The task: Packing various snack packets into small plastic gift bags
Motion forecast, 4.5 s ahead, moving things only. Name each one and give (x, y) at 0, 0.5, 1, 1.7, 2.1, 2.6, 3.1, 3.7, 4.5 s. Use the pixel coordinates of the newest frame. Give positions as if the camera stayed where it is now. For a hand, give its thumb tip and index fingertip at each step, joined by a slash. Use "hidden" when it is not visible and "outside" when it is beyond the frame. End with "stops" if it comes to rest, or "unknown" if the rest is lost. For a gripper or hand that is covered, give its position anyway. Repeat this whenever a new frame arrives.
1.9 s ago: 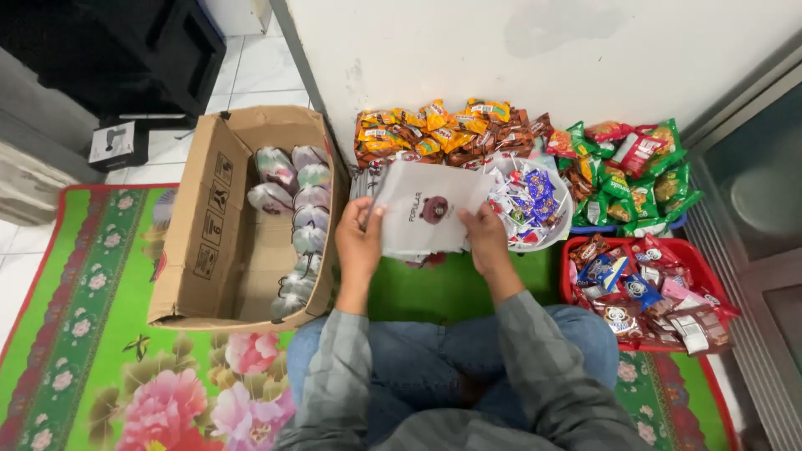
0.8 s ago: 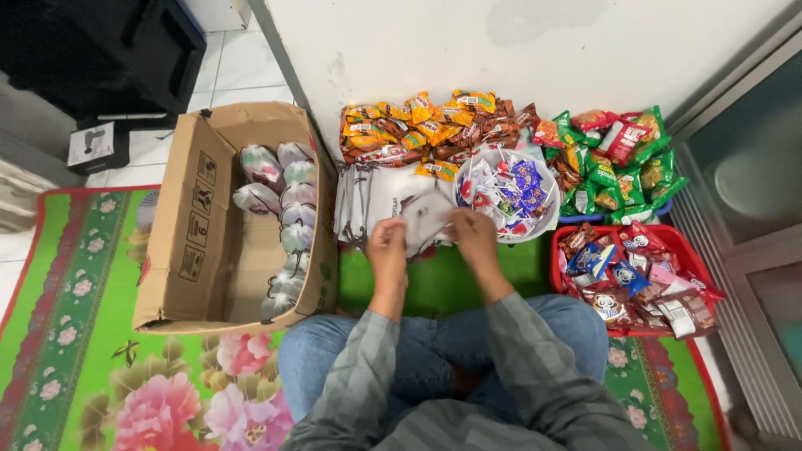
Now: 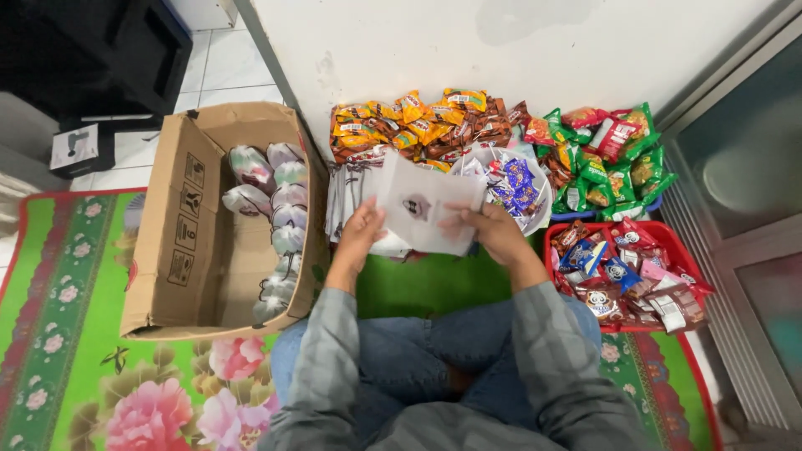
translucent gift bag with bear print: (426, 207) (421, 198) (415, 214) (418, 215) (406, 204) (413, 198) (402, 204) stops
left hand: (380, 211)/(374, 198) (378, 215)/(375, 208) (346, 199)/(372, 201) (379, 204)/(369, 196) (372, 191)/(344, 166) (417, 227)/(404, 184) (452, 234)/(447, 196) (459, 235)/(454, 198) (501, 201)/(505, 182)
right hand: (457, 212)/(449, 212) (468, 230)/(466, 217) (460, 226)/(455, 218) (461, 212)/(450, 202) (448, 203)/(449, 181) (455, 192)/(457, 171) (569, 200)/(568, 187) (579, 189)/(570, 186) (584, 184)/(603, 167)

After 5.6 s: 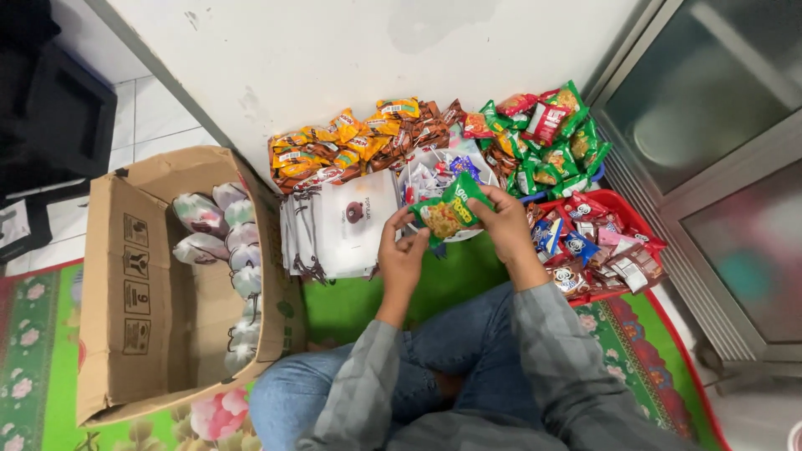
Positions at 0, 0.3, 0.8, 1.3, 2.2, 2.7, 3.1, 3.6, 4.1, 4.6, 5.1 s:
green Garuda Rosta snack packet: (451, 210) (458, 231) (428, 150) (419, 157) stops
red snack packet with round logo: hidden hidden hidden hidden hidden hidden (599, 199) (516, 214) (480, 212) (466, 235) (423, 173)
left hand: (424, 233)/(405, 210) (426, 235)/(424, 229) (411, 238)/(395, 223) (397, 240)/(387, 220) (431, 235)/(428, 217) (432, 241)/(430, 223) (435, 243)/(434, 225) (480, 236)/(477, 221) (449, 227)/(452, 227) (439, 239)/(437, 238) (395, 239)/(392, 230)
right hand: (468, 200)/(468, 188) (483, 205)/(478, 206) (424, 127)/(419, 130) (410, 136)/(405, 137) (559, 207)/(562, 193) (587, 216)/(606, 182) (596, 204)/(601, 198) (520, 218)/(525, 210) (501, 201)/(499, 201) (476, 208)/(476, 205) (430, 163)/(426, 161)

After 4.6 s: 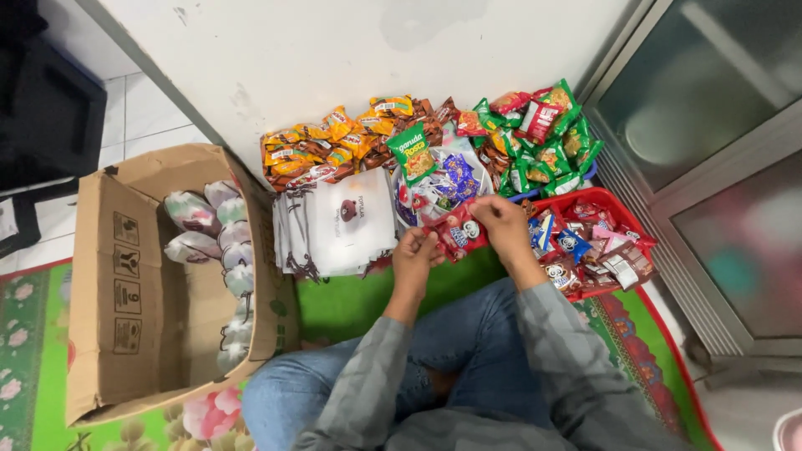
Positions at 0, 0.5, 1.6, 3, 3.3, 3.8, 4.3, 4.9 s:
green Garuda Rosta snack packet: (412, 153) (412, 153) (400, 143) (433, 191) (438, 181) (420, 184) (401, 203) (402, 214)
red snack packet with round logo: (459, 232) (416, 170) (410, 163) stops
left hand: (432, 236)/(431, 235) (389, 236)/(386, 228) (365, 216)/(367, 210) (363, 202)/(366, 198) (394, 208)/(377, 208) (375, 217)/(375, 213) (360, 221)/(361, 216) (370, 220)/(368, 219)
right hand: (469, 205)/(469, 202) (424, 160)/(420, 158) (407, 138)/(395, 131) (458, 180)/(455, 186) (469, 183)/(464, 182) (445, 196)/(449, 198) (429, 210)/(434, 212) (424, 209)/(425, 211)

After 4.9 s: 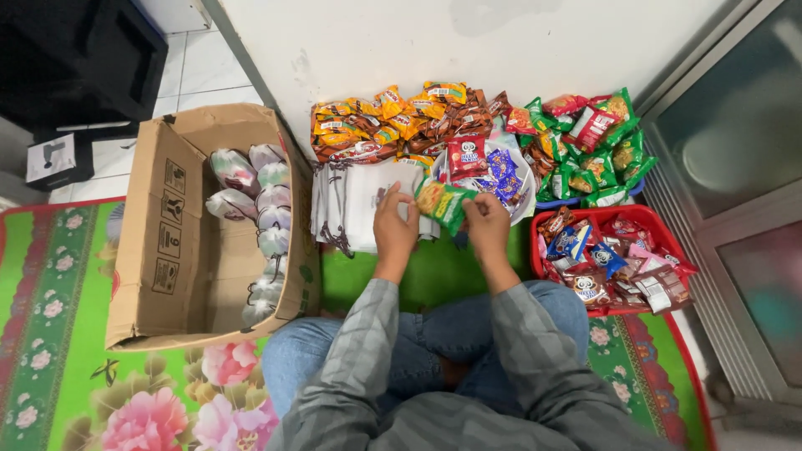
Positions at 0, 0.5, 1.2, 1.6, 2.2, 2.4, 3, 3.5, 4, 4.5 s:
translucent gift bag with bear print: (381, 202) (381, 203) (424, 201) (430, 203) (427, 215) (423, 213) (409, 195) (408, 187) (402, 188) (394, 192)
green Garuda Rosta snack packet: (444, 204) (438, 210) (424, 192) (428, 195) (415, 203) (413, 202) (388, 190) (387, 183) stops
red snack packet with round logo: (467, 157) (467, 157) (467, 157) (467, 157) (467, 157) (467, 157) (467, 153) (460, 154) (480, 147) (453, 188)
left hand: (412, 206)/(411, 204) (415, 207)/(411, 206) (462, 234)/(461, 231) (432, 226)/(417, 208) (415, 220)/(406, 210) (413, 215)/(403, 208) (384, 206)/(380, 205) (371, 193)/(380, 198) (385, 188)/(357, 183) (426, 178)/(427, 181)
right hand: (467, 203)/(468, 205) (460, 205)/(461, 210) (461, 201)/(454, 189) (458, 196)/(456, 193) (438, 213)/(448, 191) (441, 210)/(449, 194) (480, 150)/(474, 137) (468, 159)/(464, 141) (479, 152)/(489, 140) (458, 191)/(464, 177)

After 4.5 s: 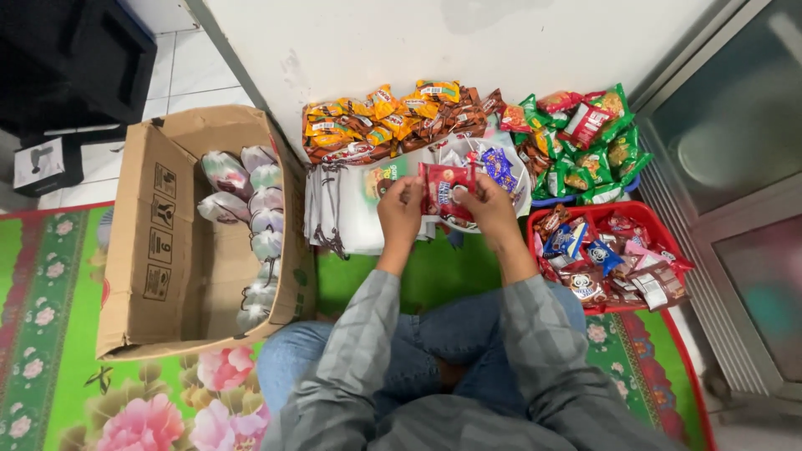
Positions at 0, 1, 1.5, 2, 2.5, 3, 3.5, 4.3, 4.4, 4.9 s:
translucent gift bag with bear print: (388, 194) (389, 194) (387, 196) (390, 196) (398, 200) (407, 201) (408, 199) (413, 200) (416, 197) (417, 186)
green Garuda Rosta snack packet: (383, 179) (383, 179) (383, 179) (387, 185) (385, 189) (390, 188) (402, 176) (406, 177) (410, 173) (416, 159)
red snack packet with round logo: (449, 190) (483, 176) (457, 193) (440, 203) (414, 201) (413, 207) (404, 208) (406, 208) (405, 204) (398, 191)
left hand: (421, 180)/(422, 182) (449, 207)/(429, 201) (425, 202)/(420, 203) (423, 208)/(419, 205) (422, 222)/(418, 212) (361, 214)/(383, 210) (399, 204)/(402, 206) (394, 197)/(415, 193) (405, 196)/(421, 197) (428, 199)/(421, 196)
right hand: (454, 192)/(460, 178) (501, 188)/(505, 190) (468, 195)/(473, 198) (445, 196)/(449, 184) (432, 197)/(428, 197) (437, 199)/(436, 204) (419, 228)/(428, 229) (430, 217)/(435, 236) (429, 219)/(429, 232) (432, 225)/(429, 233)

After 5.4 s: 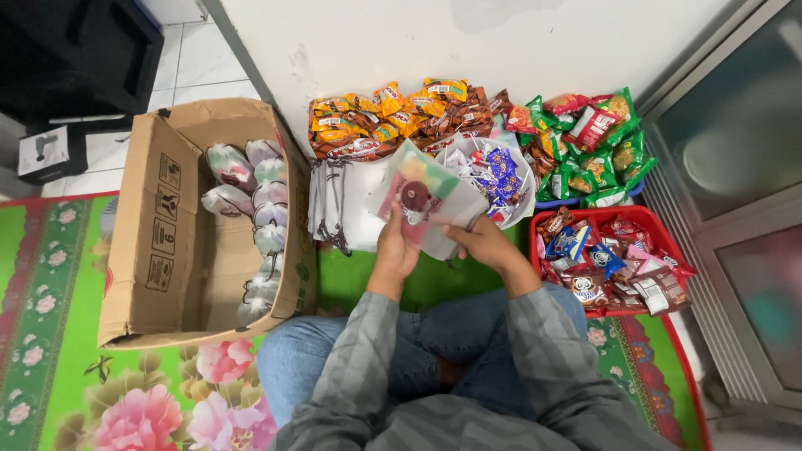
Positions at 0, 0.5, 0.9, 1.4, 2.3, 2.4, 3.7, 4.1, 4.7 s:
translucent gift bag with bear print: (430, 199) (420, 199) (424, 184) (427, 205) (413, 224) (403, 208) (384, 194) (368, 204) (368, 204)
green Garuda Rosta snack packet: (424, 172) (407, 176) (398, 173) (402, 204) (391, 220) (379, 206) (367, 194) stops
red snack packet with round logo: (411, 208) (403, 210) (416, 202) (426, 229) (412, 197) (398, 188) (368, 166) hidden hidden
brown wafer snack packet: (499, 103) (499, 103) (499, 103) (499, 103) (499, 103) (499, 103) (490, 102) (477, 110) (466, 177)
left hand: (396, 198)/(416, 192) (383, 203)/(405, 205) (391, 202)/(415, 198) (394, 215)/(414, 210) (380, 200)/(399, 203) (371, 194)/(385, 198) (378, 207)/(331, 197) (430, 148)/(429, 139) (443, 170)/(439, 166)
right hand: (442, 228)/(438, 224) (456, 218)/(452, 217) (439, 216)/(473, 179) (446, 210)/(480, 170) (441, 219)/(418, 191) (458, 189)/(444, 167) (495, 103)/(492, 100) (500, 112)/(502, 98) (493, 160)/(490, 155)

